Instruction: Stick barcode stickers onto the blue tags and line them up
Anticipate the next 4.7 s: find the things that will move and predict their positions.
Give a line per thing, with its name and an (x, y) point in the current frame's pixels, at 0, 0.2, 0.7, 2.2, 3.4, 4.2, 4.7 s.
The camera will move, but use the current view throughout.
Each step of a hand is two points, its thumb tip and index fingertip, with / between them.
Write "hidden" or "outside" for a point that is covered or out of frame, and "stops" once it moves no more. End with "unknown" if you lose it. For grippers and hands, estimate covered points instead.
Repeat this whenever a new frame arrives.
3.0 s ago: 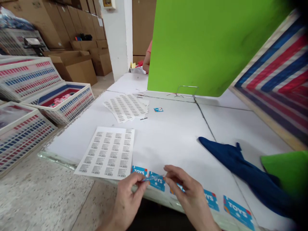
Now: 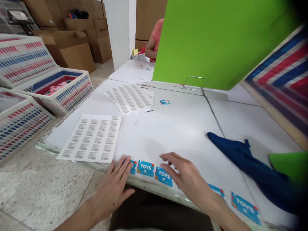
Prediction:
blue TOYS tag: (245, 207) (245, 207) (245, 203) (233, 197) (232, 201) stops
left hand: (132, 187)/(134, 164) (132, 186)/(133, 162) (165, 207)/(169, 178) (206, 223)/(207, 190) (157, 207)/(150, 173) unknown
right hand: (164, 165)/(161, 160) (223, 198)/(218, 179) (236, 217)/(238, 195) (232, 224)/(232, 198) (173, 206)/(170, 181) (175, 124)/(174, 123) (167, 96)/(166, 100)

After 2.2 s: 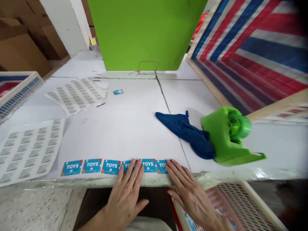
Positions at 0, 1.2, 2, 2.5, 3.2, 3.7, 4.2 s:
blue TOYS tag with white patch: (118, 92) (118, 92) (118, 92) (117, 95) (95, 136) (96, 171) (87, 179)
blue TOYS tag: (166, 167) (160, 172) stops
left hand: (146, 198)/(145, 169) (102, 203)/(92, 173) unknown
right hand: (169, 189)/(166, 168) (116, 195)/(109, 175) (121, 116)/(123, 115) (116, 88)/(118, 93) (90, 137)/(98, 140) (94, 166)/(101, 170) (82, 178)/(87, 186)

